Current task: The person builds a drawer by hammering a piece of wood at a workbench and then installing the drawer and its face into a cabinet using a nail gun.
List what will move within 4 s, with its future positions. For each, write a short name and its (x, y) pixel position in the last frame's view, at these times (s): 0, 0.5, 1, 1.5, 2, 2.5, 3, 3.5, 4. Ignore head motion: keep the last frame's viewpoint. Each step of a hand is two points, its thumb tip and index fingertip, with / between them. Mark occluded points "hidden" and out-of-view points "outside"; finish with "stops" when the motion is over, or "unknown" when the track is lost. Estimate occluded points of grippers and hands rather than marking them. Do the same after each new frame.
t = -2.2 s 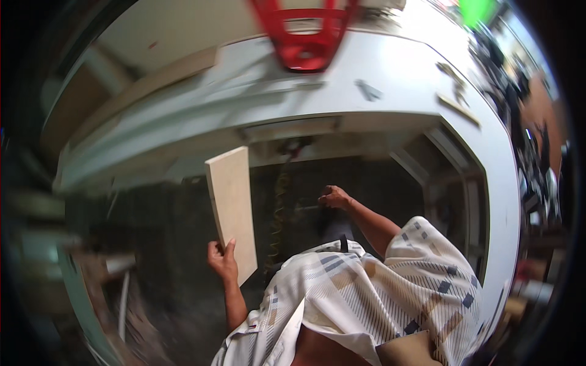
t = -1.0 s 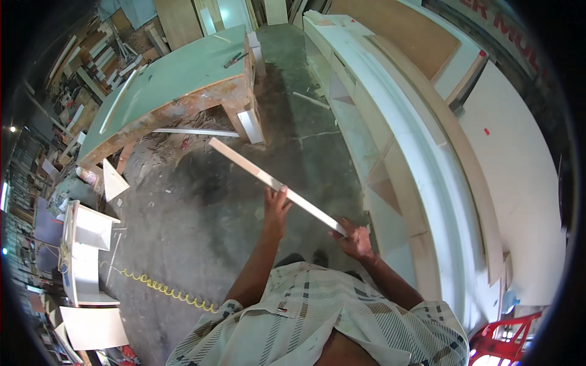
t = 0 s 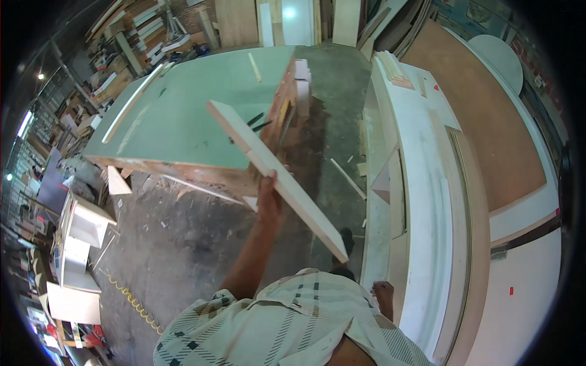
rectangular plywood drawer face panel: (278, 178) (293, 87) (299, 48) (288, 38) (273, 26) (267, 21) (249, 29) (228, 40) (199, 55)
left hand: (267, 171)/(278, 161) (272, 77)/(287, 68) (284, 38)/(296, 37) (280, 30)/(284, 34) (276, 21)/(263, 25) (272, 18)/(262, 23) (254, 27)/(244, 31) (230, 38)/(225, 43) (200, 53)/(194, 58)
right hand: (376, 280)/(375, 283) (383, 130)/(383, 131) (366, 105)/(366, 107) (368, 91)/(367, 94) (338, 34)/(337, 36) (335, 48)/(336, 48) (313, 54)/(314, 55) (233, 47)/(234, 48) (189, 59)/(187, 61)

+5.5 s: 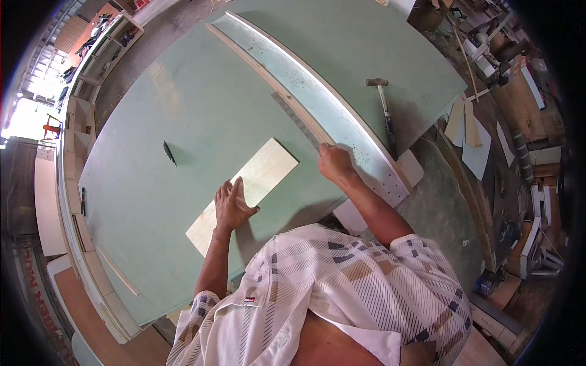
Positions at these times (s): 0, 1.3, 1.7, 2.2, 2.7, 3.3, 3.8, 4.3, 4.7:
rectangular plywood drawer face panel: (244, 194) (257, 171) (255, 167) (255, 166) (263, 154) (258, 152) (249, 148) (250, 147) (246, 143)
thin flat shim strip: (299, 123) (311, 121) (319, 113) stops
left hand: (254, 208)/(238, 176) (274, 181)/(261, 146) (274, 176)/(259, 142) (196, 226)/(187, 228) (185, 303)/(189, 293) (174, 303)/(180, 296) (176, 304)/(182, 297) (176, 306)/(182, 299) (176, 307)/(185, 304)
right hand: (324, 155)/(325, 152) (328, 150)/(330, 149) (297, 167)/(297, 164) (263, 140)/(263, 127) (268, 129)/(270, 119) (261, 128)/(264, 117) (253, 121)/(257, 108) (249, 125)/(252, 111) (247, 122)/(251, 108)

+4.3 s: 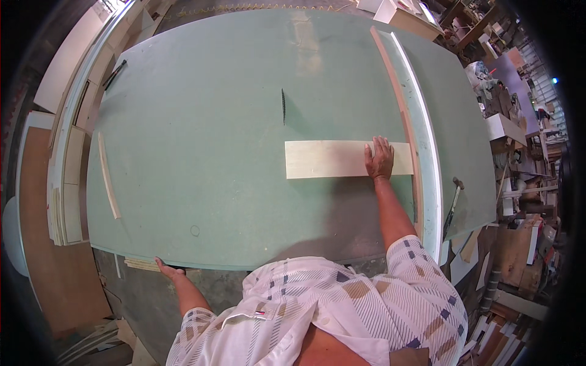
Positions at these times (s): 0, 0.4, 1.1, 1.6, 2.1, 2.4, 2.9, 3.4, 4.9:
rectangular plywood drawer face panel: (349, 159) (347, 153) (345, 151) (345, 147) (347, 143) stops
left hand: (150, 256)/(158, 248) (150, 257)/(158, 256) (342, 169)/(337, 133) (347, 165)/(341, 127) (345, 160)/(340, 122) stops
right hand: (365, 143)/(373, 134) (364, 139)/(373, 130) (362, 136)/(371, 127) (364, 133)/(372, 124) (362, 129)/(371, 121) (362, 129)/(370, 120) unknown

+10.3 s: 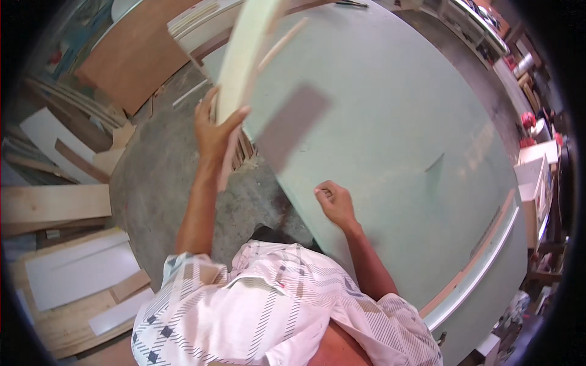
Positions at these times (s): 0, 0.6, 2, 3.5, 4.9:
rectangular plywood drawer face panel: (234, 87) (119, 232) (110, 74) outside outside
left hand: (248, 106)/(221, 84) (120, 247)/(130, 237) (104, 76)/(109, 73) outside outside
right hand: (319, 187)/(320, 187) (254, 157)/(256, 152) (294, 148)/(285, 147) outside outside

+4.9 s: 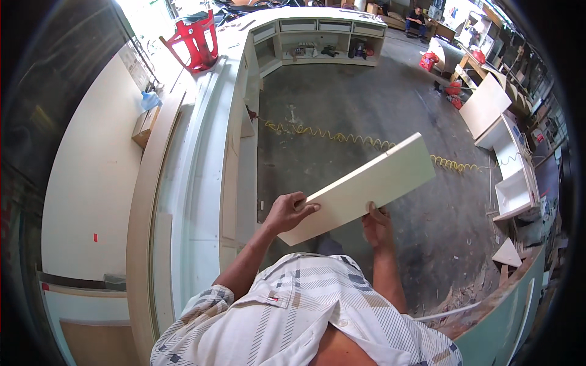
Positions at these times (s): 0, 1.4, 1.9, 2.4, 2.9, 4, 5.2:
rectangular plywood drawer face panel: (359, 190) (279, 57) (262, 58) (248, 68) (243, 81) stops
left hand: (318, 207)/(303, 206) (277, 60)/(272, 63) (261, 79)/(257, 84) (259, 84)/(260, 92) (244, 92)/(243, 98) (237, 96)/(241, 102) (239, 92)/(242, 96)
right hand: (374, 201)/(372, 192) (283, 58)/(282, 54) (265, 57)/(261, 55) (251, 67)/(246, 66) (245, 74)/(239, 74) (240, 76)/(237, 73) (239, 75)/(236, 72)

